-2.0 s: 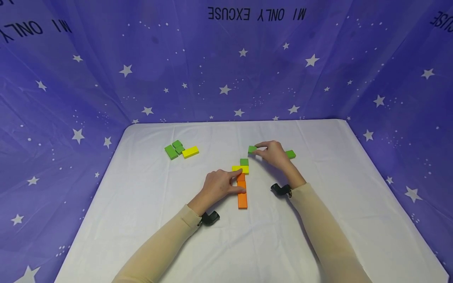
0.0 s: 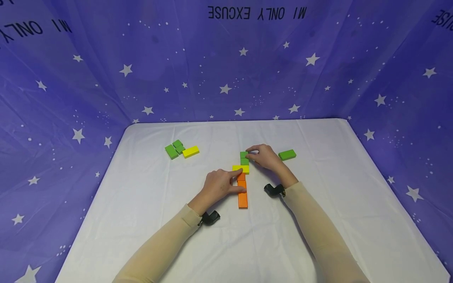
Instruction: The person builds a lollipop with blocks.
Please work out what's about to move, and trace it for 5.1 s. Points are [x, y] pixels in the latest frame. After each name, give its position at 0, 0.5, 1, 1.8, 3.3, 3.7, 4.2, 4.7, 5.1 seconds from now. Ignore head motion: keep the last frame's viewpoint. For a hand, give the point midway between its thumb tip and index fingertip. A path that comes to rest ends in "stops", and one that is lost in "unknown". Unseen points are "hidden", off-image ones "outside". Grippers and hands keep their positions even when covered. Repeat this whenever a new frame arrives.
green rectangular block: [287, 155] [287, 155] [287, 155] [287, 155] [287, 155] [287, 155] [287, 153] [284, 149] [277, 149]
right hand: [245, 154] [245, 155] [245, 154] [258, 146] [290, 154] [290, 156] [290, 154] [286, 149] [280, 149]

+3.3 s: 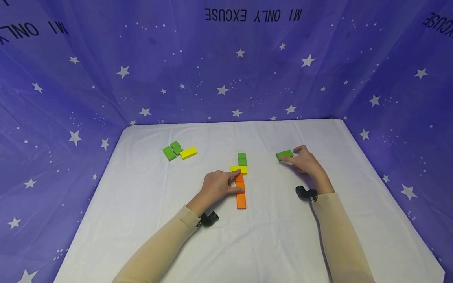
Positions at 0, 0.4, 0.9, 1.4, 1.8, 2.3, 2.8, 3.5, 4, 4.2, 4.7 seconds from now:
green rectangular block: [285, 155] [284, 155] [284, 153] [281, 149] [274, 149] [266, 151] [260, 155] [253, 160] stops
right hand: [288, 154] [287, 157] [287, 154] [283, 149] [277, 149] [268, 151] [261, 156] [254, 161] stops

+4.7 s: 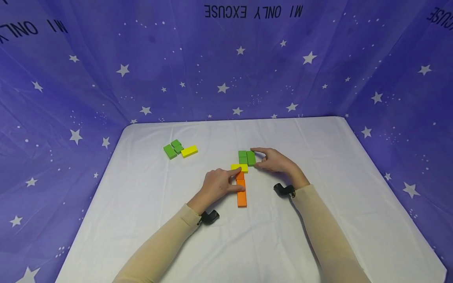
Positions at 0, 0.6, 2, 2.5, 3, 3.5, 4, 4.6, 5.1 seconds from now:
right hand: [252, 158] [252, 158] [252, 159] [252, 159] [252, 158] [251, 153] [248, 161] [244, 171] [243, 172]

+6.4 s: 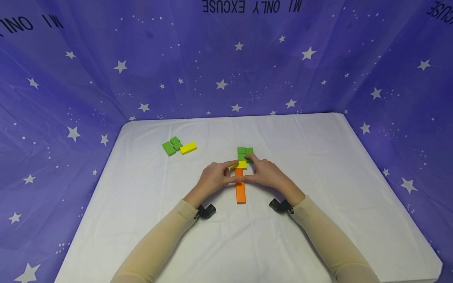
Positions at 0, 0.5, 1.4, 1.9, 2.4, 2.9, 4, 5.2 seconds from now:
left hand: [239, 172] [227, 156] [180, 131] [173, 134] [169, 138] [172, 145] [173, 147] [170, 144]

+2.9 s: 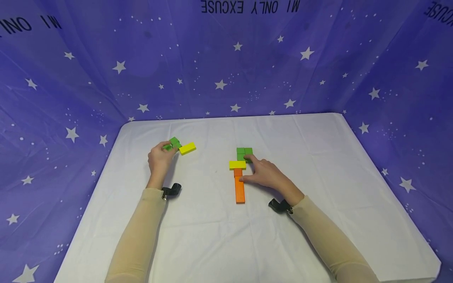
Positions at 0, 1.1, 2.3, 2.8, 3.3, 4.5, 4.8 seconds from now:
small green square block: [176, 145] [176, 146] [174, 142] [178, 138] [193, 139] [226, 151] [227, 152]
left hand: [171, 145] [172, 147] [169, 144] [174, 139] [190, 140] [222, 152] [224, 153]

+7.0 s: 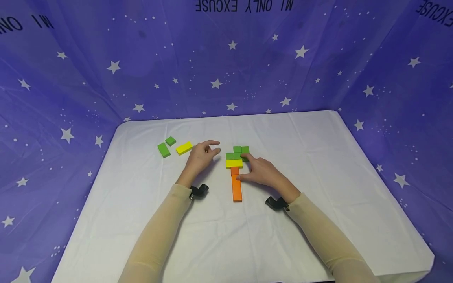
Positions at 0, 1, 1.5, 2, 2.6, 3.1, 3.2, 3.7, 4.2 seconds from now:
small green square block: [171, 141] [171, 141] [171, 141] [171, 141] [171, 141] [171, 140] [170, 140] [171, 139] [179, 131]
left hand: [219, 146] [194, 132] [185, 134] [177, 136] [166, 138] [165, 141] [164, 141] [165, 140] [174, 132]

